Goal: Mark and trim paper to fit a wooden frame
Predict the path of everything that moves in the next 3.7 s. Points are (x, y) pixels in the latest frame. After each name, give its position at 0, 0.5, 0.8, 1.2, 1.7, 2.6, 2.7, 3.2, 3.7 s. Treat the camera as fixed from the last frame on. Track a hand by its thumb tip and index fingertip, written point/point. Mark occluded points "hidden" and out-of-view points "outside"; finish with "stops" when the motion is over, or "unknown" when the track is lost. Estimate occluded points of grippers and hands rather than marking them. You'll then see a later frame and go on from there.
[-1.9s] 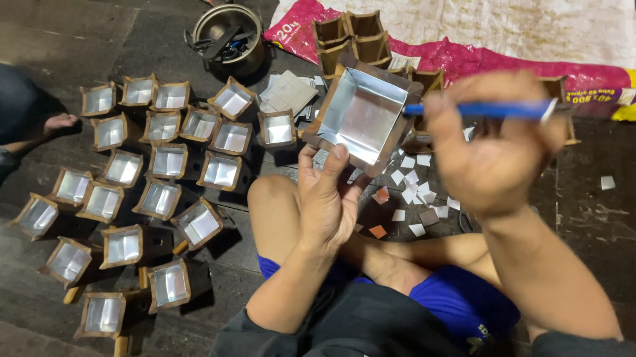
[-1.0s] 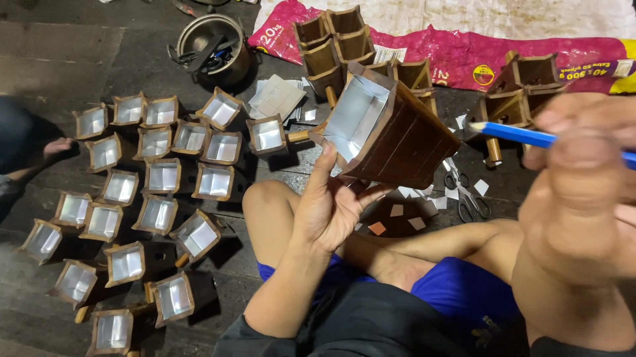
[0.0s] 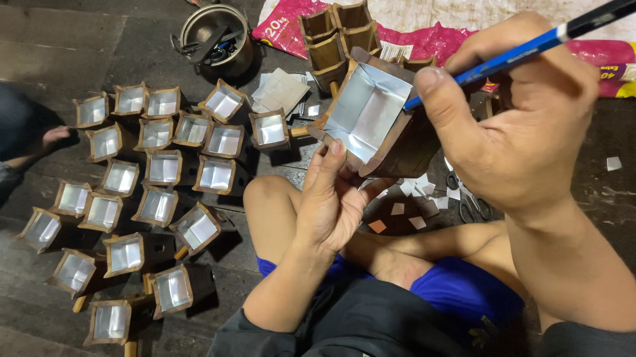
wooden box frame: (380, 119) (375, 118) (372, 116) (377, 116) (400, 123) (357, 116) stops
folded silver paper liner: (366, 111) (364, 111) (364, 110) (362, 109) (368, 109) (407, 148) stops
blue pencil: (522, 53) (491, 57) (469, 68) (507, 57) (575, 92) (552, 147) (546, 148) (535, 139) (508, 139)
left hand: (339, 144)/(349, 132) (339, 144)/(347, 128) (342, 143)/(344, 131) (337, 141)/(346, 128) (338, 142)/(366, 132) (359, 188)/(322, 174) stops
right hand: (427, 63)/(452, 69) (405, 75)/(433, 77) (403, 75)/(427, 78) (410, 67)/(438, 68) (571, 58)/(567, 76) (462, 130)/(507, 124) (459, 133)/(504, 125) (463, 108)/(514, 111) (422, 133)/(454, 128)

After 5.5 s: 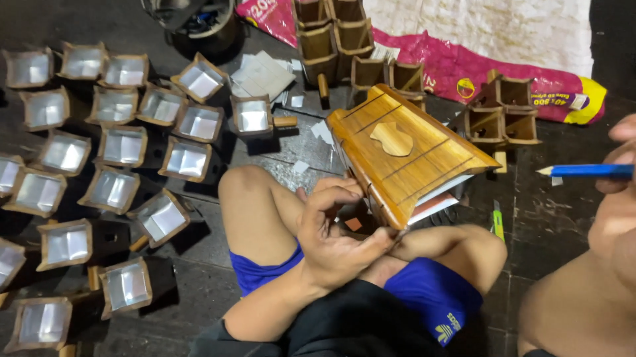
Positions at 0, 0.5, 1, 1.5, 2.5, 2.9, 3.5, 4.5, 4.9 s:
wooden box frame: (405, 154) (389, 185) (368, 179) (374, 173) stops
folded silver paper liner: (437, 198) (390, 185) (368, 179) (374, 173) stops
blue pencil: hidden (426, 175) (396, 205) stops
left hand: (387, 222)/(352, 199) (364, 183)/(343, 170) (351, 173)/(342, 168) (353, 170)/(347, 164) (356, 185)/(350, 165) (357, 186)/(349, 165) (361, 189)/(352, 164) (361, 180)/(352, 166) (362, 181)/(352, 168)

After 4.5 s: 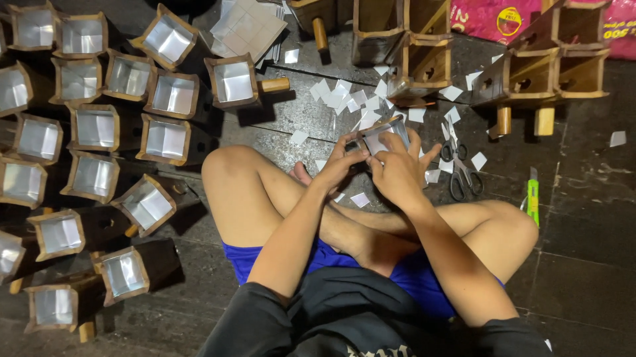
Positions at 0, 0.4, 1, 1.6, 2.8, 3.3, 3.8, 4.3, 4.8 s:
wooden box frame: (383, 139) (381, 138) (383, 142) (385, 168) (392, 157) (392, 157) (392, 157) (392, 157) hidden
folded silver paper liner: (385, 138) (383, 137) (387, 136) (389, 153) (343, 148) (355, 138) (362, 137) (394, 155) (396, 166)
black-handled scissors: (457, 161) (457, 161) (457, 161) (457, 161) (457, 161) (448, 151) (472, 166) (430, 257) (421, 237)
left hand: (366, 151)/(358, 132) (368, 152)/(357, 134) (372, 156)/(362, 135) (392, 194)/(364, 122) (360, 173)/(322, 124) (369, 174)/(325, 116) (367, 150)/(337, 109) (396, 176)/(381, 128) (411, 198)/(398, 140)
right hand: (374, 160)/(376, 163) (372, 158)/(376, 162) (379, 151)/(382, 155) (397, 183)/(401, 184) (515, 189)/(522, 185) (463, 178)/(473, 177) (474, 195)/(492, 198) (413, 276)/(414, 253) (408, 286)/(411, 271)

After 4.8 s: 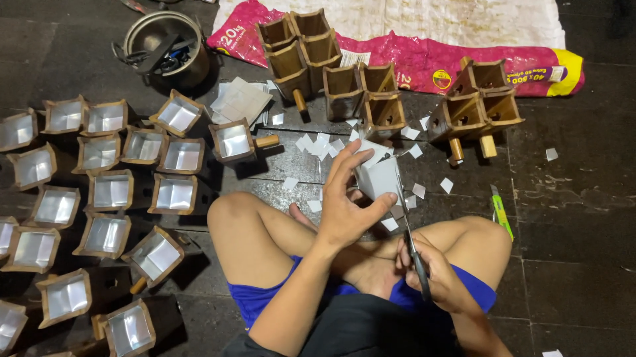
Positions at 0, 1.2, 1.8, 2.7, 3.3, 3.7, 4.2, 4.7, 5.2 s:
folded silver paper liner: (378, 174) (383, 178) (381, 177) (385, 178) (386, 179) (387, 179) (391, 180) (392, 183) (395, 185)
left hand: (393, 196)/(375, 155) (394, 200)/(379, 157) (394, 200)/(377, 156) (395, 201)/(380, 157) (395, 201)/(382, 157) (394, 200)/(382, 155) (396, 203)/(384, 155) (399, 206)/(386, 158) (403, 210)/(391, 160)
right hand: (406, 275)/(408, 268) (411, 275)/(411, 268) (411, 277)/(414, 269) (412, 276)/(412, 270) (413, 274)/(414, 269) (409, 272)/(418, 276) (412, 276)/(421, 280) (415, 275)/(421, 282) (421, 277)/(421, 282)

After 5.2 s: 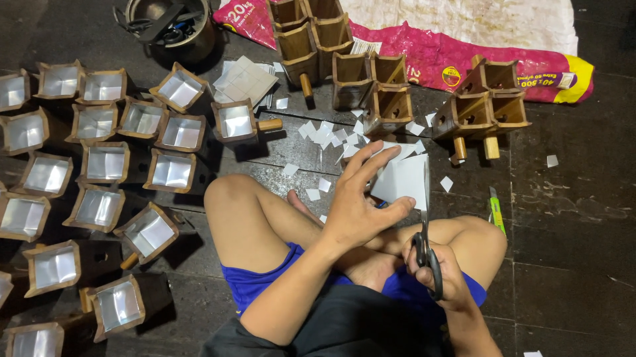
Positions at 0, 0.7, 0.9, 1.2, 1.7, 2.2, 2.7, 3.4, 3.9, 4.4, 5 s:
folded silver paper liner: (401, 178) (404, 180) (405, 180) (404, 181) (405, 180) (407, 182) (412, 189) (414, 194) (411, 204) (415, 187) (420, 181)
black-handled scissors: (425, 230) (428, 231) (427, 231) (424, 231) (424, 231) (427, 232) (432, 231) (433, 225) (434, 229) (440, 232) (445, 240)
left hand: (408, 204)/(399, 153) (410, 205)/(402, 153) (410, 205)/(402, 153) (409, 206)/(400, 154) (410, 206)/(402, 154) (411, 206)/(402, 155) (415, 214)/(410, 163) (422, 216)/(416, 165) (417, 217)/(410, 175) (417, 224)/(417, 173) (411, 207)/(422, 185)
right hand: (419, 272)/(417, 277) (425, 270)/(419, 279) (425, 270)/(419, 279) (420, 270)/(418, 278) (410, 268)/(420, 277) (424, 272)/(410, 279) (427, 271)/(420, 278) (413, 256)/(423, 263) (420, 260)/(426, 268) (431, 273)/(422, 277) (463, 294)/(426, 290)

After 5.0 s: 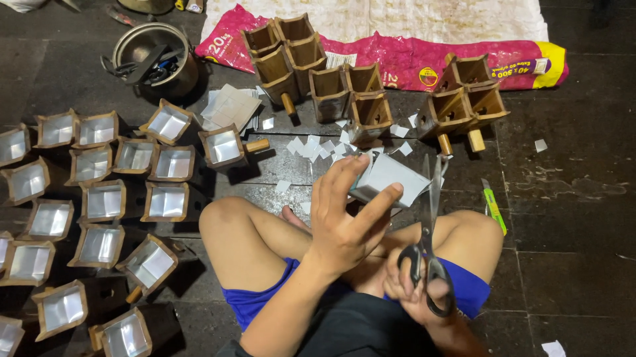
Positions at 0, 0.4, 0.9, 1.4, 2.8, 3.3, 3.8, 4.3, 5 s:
folded silver paper liner: (391, 181) (371, 185) (383, 193) (378, 193) (382, 198) (384, 198) (385, 200) (385, 202) (394, 206)
black-handled scissors: (428, 236) (455, 227) (416, 245) (409, 244) (417, 244) (416, 242) (416, 243) (416, 243) (424, 248)
left hand: (386, 207)/(392, 185) (368, 207)/(363, 183) (365, 215)/(385, 191) (387, 228)/(388, 194) (397, 228)/(391, 198) (399, 230)/(395, 200) (400, 230)/(395, 200) (399, 236)/(396, 204) (403, 243)/(392, 209)
right hand: (449, 287)/(417, 288) (452, 287)/(431, 268) (418, 303)/(398, 272) (416, 296)/(413, 287) (421, 298)/(417, 296) (419, 294)/(418, 295) (415, 295)/(416, 294) (403, 290)/(420, 295) (418, 296)/(413, 295)

